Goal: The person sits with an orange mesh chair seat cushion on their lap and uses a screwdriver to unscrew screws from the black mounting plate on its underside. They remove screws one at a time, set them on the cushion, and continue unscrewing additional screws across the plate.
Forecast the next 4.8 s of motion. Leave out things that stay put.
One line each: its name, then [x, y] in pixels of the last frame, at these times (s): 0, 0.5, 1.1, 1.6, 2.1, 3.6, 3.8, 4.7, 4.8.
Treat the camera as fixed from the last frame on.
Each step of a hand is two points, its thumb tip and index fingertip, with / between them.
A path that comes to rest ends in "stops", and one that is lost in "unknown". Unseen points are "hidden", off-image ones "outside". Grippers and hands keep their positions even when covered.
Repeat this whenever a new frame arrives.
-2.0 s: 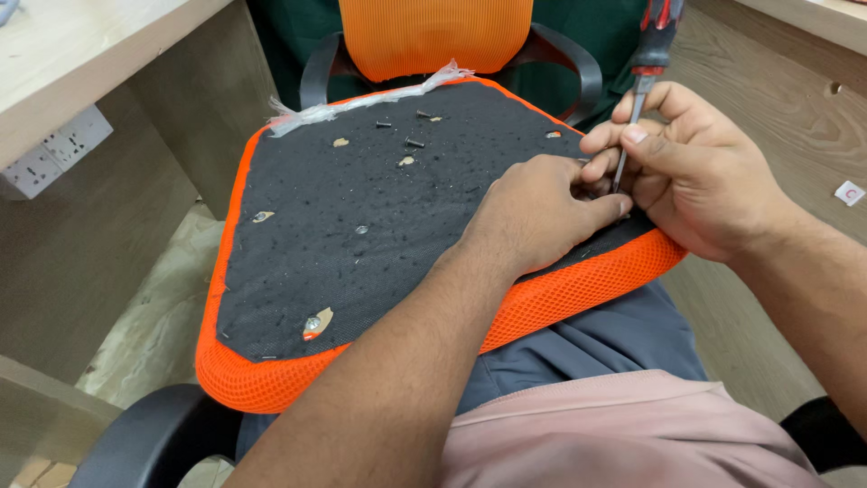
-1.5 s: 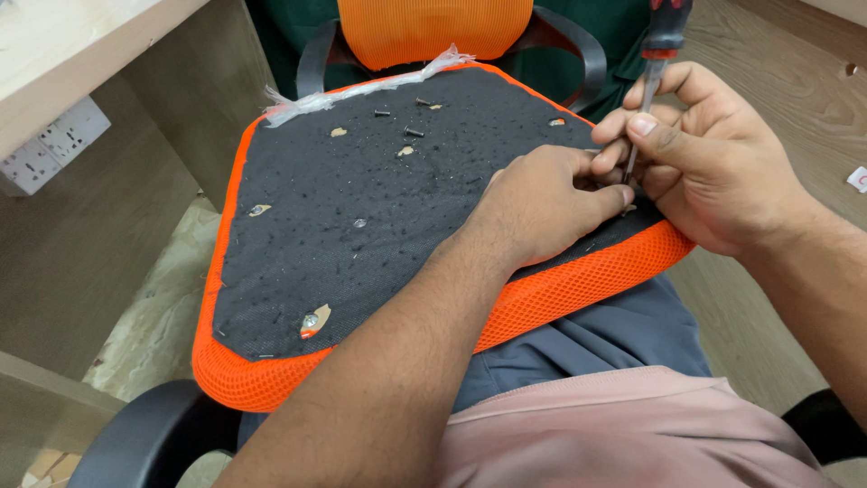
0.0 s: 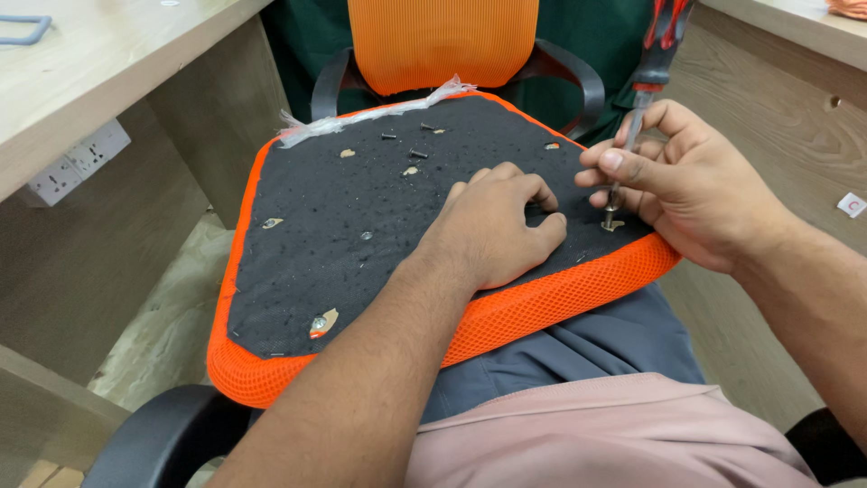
red and black screwdriver: [646, 88] [649, 86] [650, 87] [666, 83] [662, 85] [661, 87] [653, 87] [674, 83] [661, 84]
right hand: [616, 151]/[623, 135] [624, 147]/[621, 135] [618, 148]/[622, 136] [625, 146]/[626, 130] [637, 140]/[615, 138] [641, 142]/[611, 128] [624, 143]/[621, 141] [645, 136]/[611, 127] [633, 139]/[611, 133]

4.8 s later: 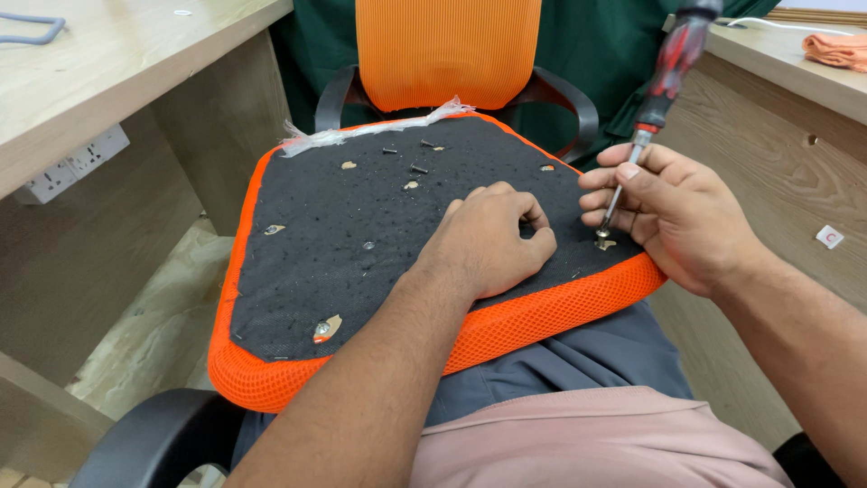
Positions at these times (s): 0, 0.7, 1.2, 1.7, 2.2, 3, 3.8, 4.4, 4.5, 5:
red and black screwdriver: [653, 117] [648, 121] [636, 120] [629, 114] [636, 115] [635, 117] [618, 119] [642, 119] [651, 121] [604, 141]
right hand: [626, 166]/[605, 159] [620, 166]/[599, 158] [631, 166]/[608, 169] [623, 171]/[598, 169] [622, 171]/[601, 170] [629, 172]/[601, 171] [611, 177]/[609, 174] [613, 177]/[614, 164] [614, 175]/[604, 161] [605, 188]/[603, 184]

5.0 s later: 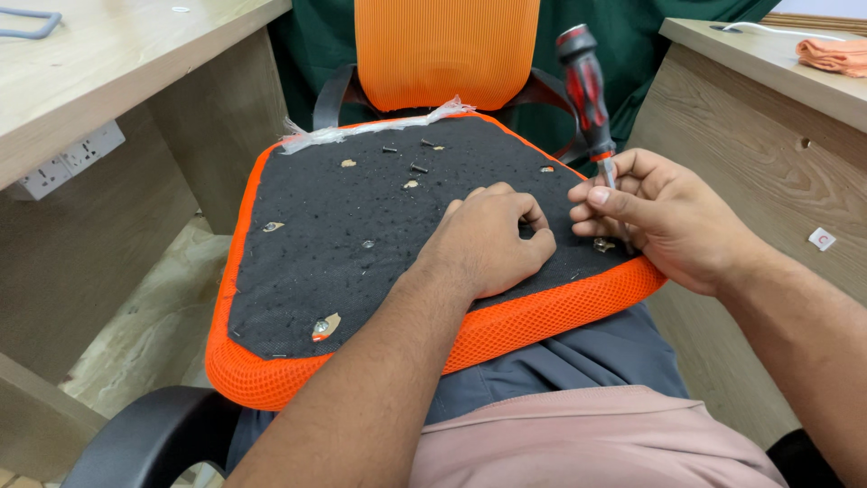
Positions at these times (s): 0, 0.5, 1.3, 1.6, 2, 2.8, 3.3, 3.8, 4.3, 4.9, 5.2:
red and black screwdriver: [600, 140] [658, 116] [634, 115] [630, 116] [626, 119] [624, 119] [630, 117] [618, 118] [611, 118] [640, 116] [653, 118]
left hand: [545, 242]/[540, 242] [605, 254]/[578, 241] [610, 244]/[580, 242] [612, 244]/[578, 245] [608, 247]/[571, 230] [583, 237]/[556, 203] [578, 240]/[555, 207] [579, 240]/[555, 208] [590, 247]/[561, 220] [610, 245]/[581, 240] [595, 243]/[570, 243]
right hand: [601, 186]/[599, 182] [638, 157]/[624, 156] [616, 175]/[616, 170] [614, 174]/[616, 169] [611, 172]/[603, 170] [613, 169]/[599, 168] [626, 160]/[596, 158] [615, 168]/[588, 167] [607, 176]/[600, 174] [669, 124]/[617, 123] [653, 129]/[649, 131]

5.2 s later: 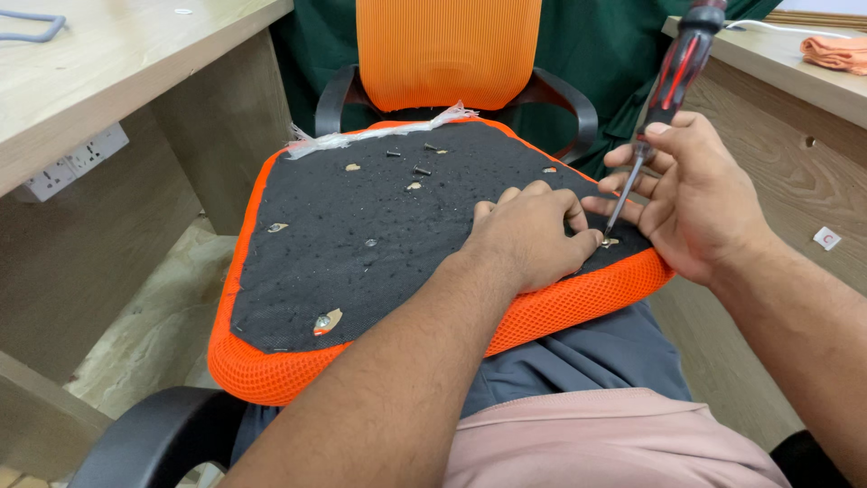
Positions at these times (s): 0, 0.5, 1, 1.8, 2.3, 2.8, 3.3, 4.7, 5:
red and black screwdriver: [658, 119] [634, 113] [630, 117] [619, 130] [605, 134] [619, 125] [606, 128] [604, 131] [612, 127]
left hand: [599, 245]/[574, 245] [584, 243]/[569, 237] [588, 245]/[572, 239] [586, 247]/[573, 247] [585, 250]/[573, 246] [612, 255]/[601, 242] [609, 255]/[597, 249] [602, 247]/[591, 248] [597, 247]/[590, 249]
right hand: [658, 131]/[654, 133] [628, 135]/[613, 121] [645, 110]/[598, 127] [637, 116]/[596, 127] [636, 118]/[581, 136] [640, 118]/[601, 132] [625, 127]/[593, 137] [618, 130]/[603, 138] [644, 119]/[587, 135]

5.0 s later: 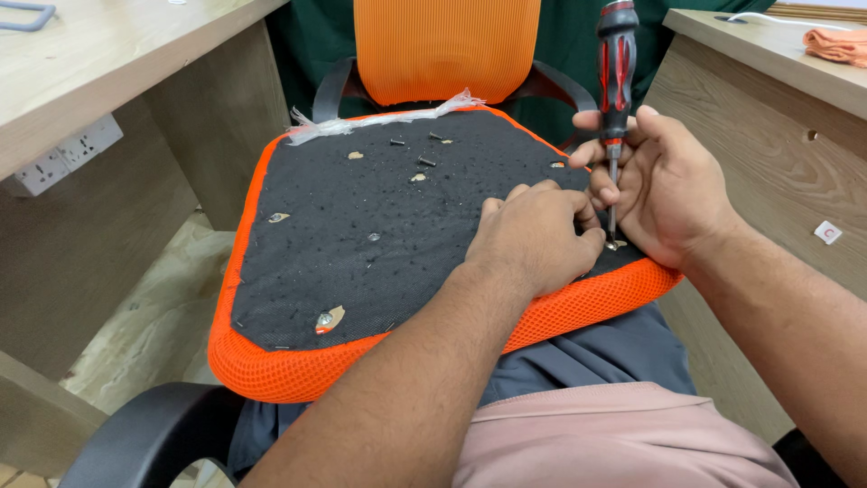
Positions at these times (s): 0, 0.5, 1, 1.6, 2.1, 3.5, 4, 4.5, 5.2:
red and black screwdriver: [614, 121] [620, 122] [616, 119] [602, 122] [612, 122] [607, 124] [620, 123] [624, 123] [541, 79]
orange mesh seat cushion with black underside: [433, 236] [433, 236] [433, 236] [433, 236] [433, 236] [433, 236] [433, 236] [440, 236] [455, 253]
left hand: [598, 242]/[590, 244] [551, 231]/[530, 212] [548, 232]/[526, 214] [552, 232]/[531, 210] [552, 233]/[530, 212] [555, 232]/[533, 209] [549, 228]/[529, 212] [539, 220]/[513, 201] [562, 256]/[532, 240]
right hand: [646, 113]/[588, 129] [635, 111]/[605, 128] [607, 126]/[615, 126] [615, 126]/[586, 138] [638, 113]/[584, 131] [622, 123]/[587, 137] [633, 118]/[617, 132] [632, 117]/[621, 131] [545, 73]/[521, 85]

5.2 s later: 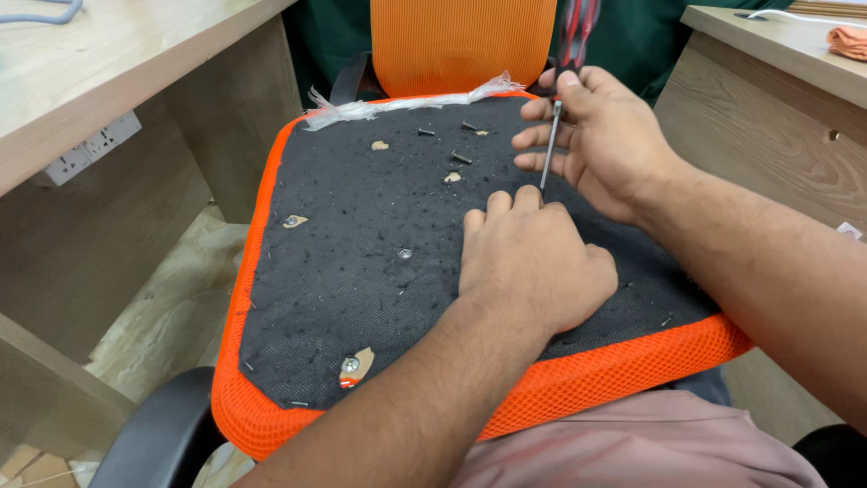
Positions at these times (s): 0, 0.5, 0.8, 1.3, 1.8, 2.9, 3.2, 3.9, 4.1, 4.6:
red and black screwdriver: [564, 79] [583, 101] [575, 98] [564, 109] [567, 115] [566, 120] [580, 124] stops
left hand: [583, 259]/[551, 242] [565, 226]/[542, 222] [560, 227]/[543, 226] [555, 234]/[537, 236] [533, 234]/[517, 209] [510, 226]/[494, 207] stops
right hand: [568, 72]/[543, 84] [587, 101]/[564, 105] [579, 105]/[553, 110] [566, 114]/[548, 122] [566, 134]/[539, 136] [554, 175]/[545, 169] [552, 179]/[551, 174] [551, 177]/[551, 172] [553, 175]/[550, 170] [558, 174]/[552, 170]

